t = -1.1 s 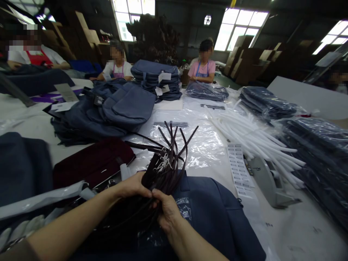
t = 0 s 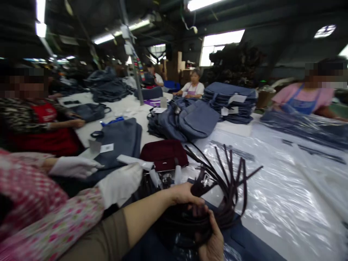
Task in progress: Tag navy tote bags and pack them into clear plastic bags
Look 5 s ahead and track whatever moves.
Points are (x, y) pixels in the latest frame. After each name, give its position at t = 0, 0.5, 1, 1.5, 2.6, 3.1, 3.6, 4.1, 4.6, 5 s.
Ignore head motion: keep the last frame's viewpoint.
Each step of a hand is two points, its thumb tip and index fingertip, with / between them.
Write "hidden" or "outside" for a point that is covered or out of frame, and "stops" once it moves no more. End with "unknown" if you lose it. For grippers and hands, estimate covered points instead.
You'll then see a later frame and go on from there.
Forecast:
bundle of dark brown straps: (204, 214) (206, 218) (210, 216) (208, 217) (201, 219) (196, 222) (194, 224) stops
left hand: (205, 205)/(196, 203) (210, 211)/(203, 206) (197, 207)/(199, 208) (197, 219)/(201, 210) (223, 204)/(203, 196) (193, 213)/(191, 210) (193, 214)/(190, 213) (193, 213)/(189, 213) (194, 213)/(190, 216) (163, 191)/(161, 190)
right hand: (209, 212)/(207, 212) (206, 217)/(201, 213) (202, 219)/(197, 211) (201, 220)/(199, 213) (201, 212)/(200, 204) (200, 212)/(200, 205) (199, 209)/(198, 208) (198, 210)/(198, 207) (198, 211)/(198, 208) (197, 211)/(202, 212)

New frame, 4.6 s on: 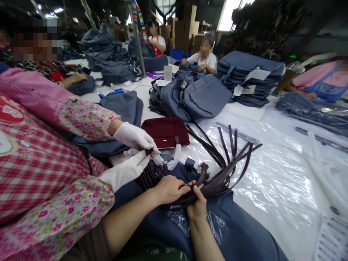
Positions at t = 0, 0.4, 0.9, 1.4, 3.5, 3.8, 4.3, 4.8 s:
bundle of dark brown straps: (189, 196) (188, 195) (187, 194) (186, 195) (188, 193) (190, 197) (192, 198) (204, 190)
maroon handbag with wrapped handles: (165, 132) (165, 132) (165, 132) (165, 132) (174, 143) (171, 168) stops
left hand: (191, 187)/(186, 189) (163, 166)/(160, 164) (162, 154)/(163, 156) (156, 173)/(156, 174) (153, 155)/(153, 159) (145, 184)/(148, 192) (173, 160)/(175, 155) (170, 157)/(168, 161)

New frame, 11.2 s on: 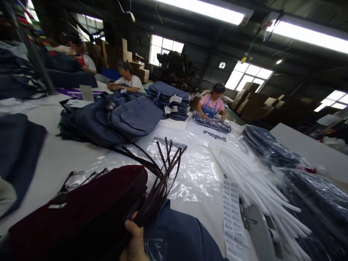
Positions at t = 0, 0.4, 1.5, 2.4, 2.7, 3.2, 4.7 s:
bundle of dark brown straps: (139, 217) (118, 229) (122, 252) (119, 259) (120, 255) (117, 260) hidden
maroon handbag with wrapped handles: hidden (94, 193) (75, 171) (75, 171) (75, 171) (75, 171) (83, 166)
right hand: (128, 224)/(131, 216) (126, 208)/(132, 207) (150, 220)/(154, 219) (146, 222)/(152, 218) stops

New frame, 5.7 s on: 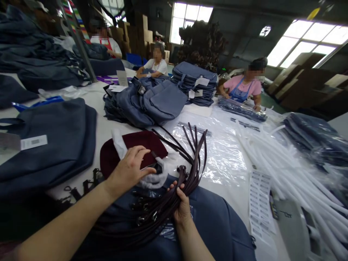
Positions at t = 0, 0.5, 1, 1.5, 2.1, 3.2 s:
bundle of dark brown straps: (160, 214) (168, 210) (165, 206) (149, 190) (81, 205) (181, 216)
left hand: (158, 169)/(152, 156) (177, 206)/(178, 188) (170, 194)/(174, 191) (152, 212)/(165, 173) (94, 204)/(107, 181) (182, 204)/(180, 205)
right hand: (177, 189)/(181, 187) (173, 195)/(178, 194) (173, 190)/(173, 187) (142, 176)/(150, 183) (72, 160)/(75, 164) (197, 208)/(195, 210)

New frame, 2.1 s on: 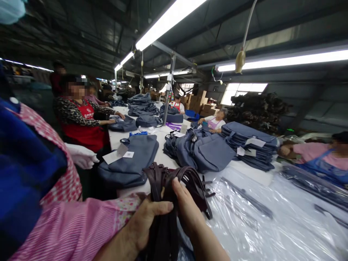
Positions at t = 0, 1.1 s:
bundle of dark brown straps: (166, 207) outside
left hand: (175, 209)/(176, 200) outside
right hand: (174, 178)/(165, 180) outside

